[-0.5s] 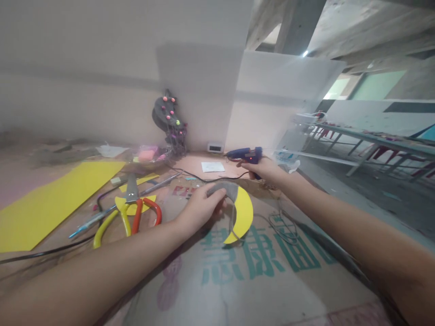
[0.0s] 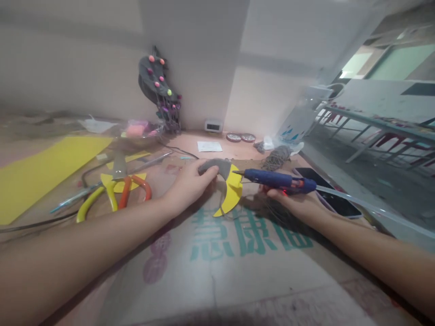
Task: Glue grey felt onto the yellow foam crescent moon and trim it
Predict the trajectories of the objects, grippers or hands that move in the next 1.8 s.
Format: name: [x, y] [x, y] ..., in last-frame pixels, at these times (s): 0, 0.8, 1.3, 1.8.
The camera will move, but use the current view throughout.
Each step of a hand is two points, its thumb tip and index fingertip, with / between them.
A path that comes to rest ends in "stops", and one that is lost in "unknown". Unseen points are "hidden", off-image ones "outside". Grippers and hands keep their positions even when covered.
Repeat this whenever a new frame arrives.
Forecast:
blue hot glue gun: [280, 182] [269, 190] stops
right hand: [262, 192]/[263, 192] [254, 197]/[258, 194] unknown

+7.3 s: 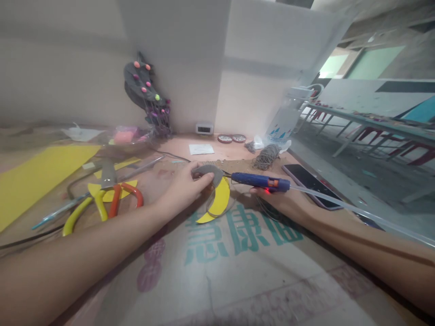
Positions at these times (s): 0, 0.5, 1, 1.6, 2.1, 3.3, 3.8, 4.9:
yellow foam crescent moon with grey wrapping: [220, 190] [221, 191] [221, 189] [223, 193] [221, 184] [216, 190] [219, 190] [223, 203]
blue hot glue gun: hidden hidden [262, 169] [223, 134] [218, 143] stops
grey yarn strand: hidden hidden hidden [267, 204] [267, 204] [240, 181] [235, 195] [234, 186]
left hand: [215, 175]/[211, 175] [214, 176]/[212, 174] [215, 175]/[210, 176] [216, 177]/[214, 177] [212, 170]/[210, 169] [211, 173]/[207, 175] [213, 173]/[209, 174] [218, 187]/[211, 187]

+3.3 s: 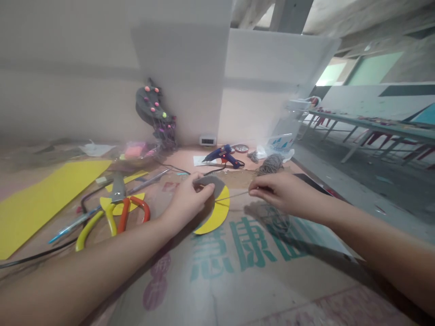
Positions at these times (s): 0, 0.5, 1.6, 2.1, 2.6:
yellow foam crescent moon with grey wrapping: [220, 202] [223, 202] [228, 215] [231, 214] [235, 217]
grey yarn strand: [243, 193] [239, 207] [238, 198] [241, 198] [241, 196]
left hand: [215, 185]/[211, 187] [217, 186]/[214, 186] [222, 199]/[216, 199] [224, 200]/[216, 199] [227, 201]/[218, 199]
right hand: [252, 191]/[252, 197] [236, 203]/[230, 179] [241, 195]/[238, 197] [242, 192]/[239, 194] [241, 192]/[239, 194]

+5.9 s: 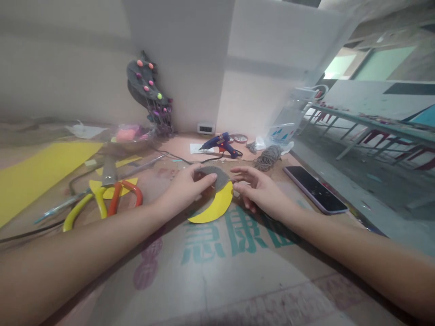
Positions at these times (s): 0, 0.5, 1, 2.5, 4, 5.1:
left hand: [217, 176]/[215, 175] [218, 182]/[217, 181] [218, 178]/[214, 179] [223, 184]/[222, 188] [223, 186]/[221, 190] [221, 176]/[211, 192]
right hand: [232, 185]/[230, 172] [233, 181]/[236, 187] [240, 172]/[239, 165] [232, 182]/[236, 189] [237, 179]/[238, 187] [236, 178]/[237, 187]

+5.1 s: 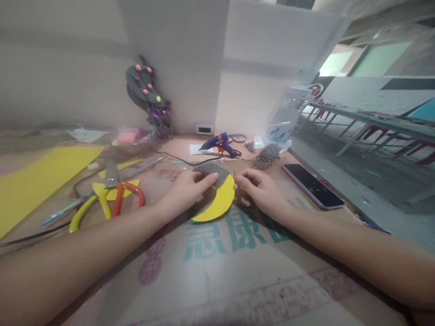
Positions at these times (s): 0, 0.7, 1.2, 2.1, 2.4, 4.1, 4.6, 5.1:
yellow foam crescent moon with grey wrapping: [224, 192] [225, 198] [226, 197] [229, 193] [228, 195] [205, 174] [213, 181] [209, 179]
grey yarn strand: [236, 179] [234, 183] [236, 183] [238, 179] [237, 180] [268, 190] stops
left hand: [220, 175]/[211, 191] [226, 185]/[217, 196] [228, 192]/[221, 196] [223, 186]/[222, 193] [226, 188]/[221, 196] [198, 158]/[195, 172] [207, 165]/[204, 176] [205, 162]/[202, 173]
right hand: [235, 176]/[236, 186] [225, 188]/[231, 194] [227, 185]/[232, 193] [229, 181]/[237, 191] [228, 183]/[235, 193] [216, 212]/[205, 190] [220, 208]/[211, 200] [215, 204]/[206, 191]

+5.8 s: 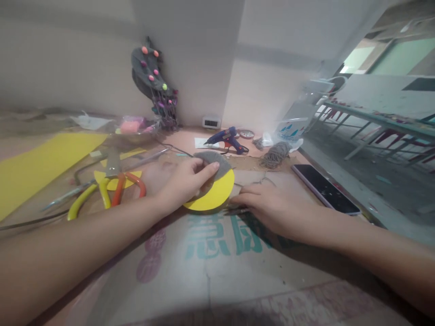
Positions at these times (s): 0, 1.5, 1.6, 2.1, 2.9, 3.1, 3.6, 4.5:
yellow foam crescent moon with grey wrapping: [221, 183] [230, 201] [231, 201] [230, 205] [232, 202] [234, 204] stops
small dark thread snips: [238, 207] [249, 188] [247, 185] [242, 200] [244, 202] [247, 194] [243, 198] [244, 198]
left hand: [220, 164]/[209, 178] [227, 181]/[217, 200] [228, 181]/[218, 199] [231, 184]/[218, 203] [231, 184]/[224, 202] [231, 184]/[222, 204] [233, 188]/[222, 207] [232, 188]/[221, 207]
right hand: [249, 208]/[226, 207] [251, 195]/[240, 180] [251, 191]/[240, 177] [242, 202]/[239, 197] [243, 205]/[241, 198] [247, 198]/[243, 193] stops

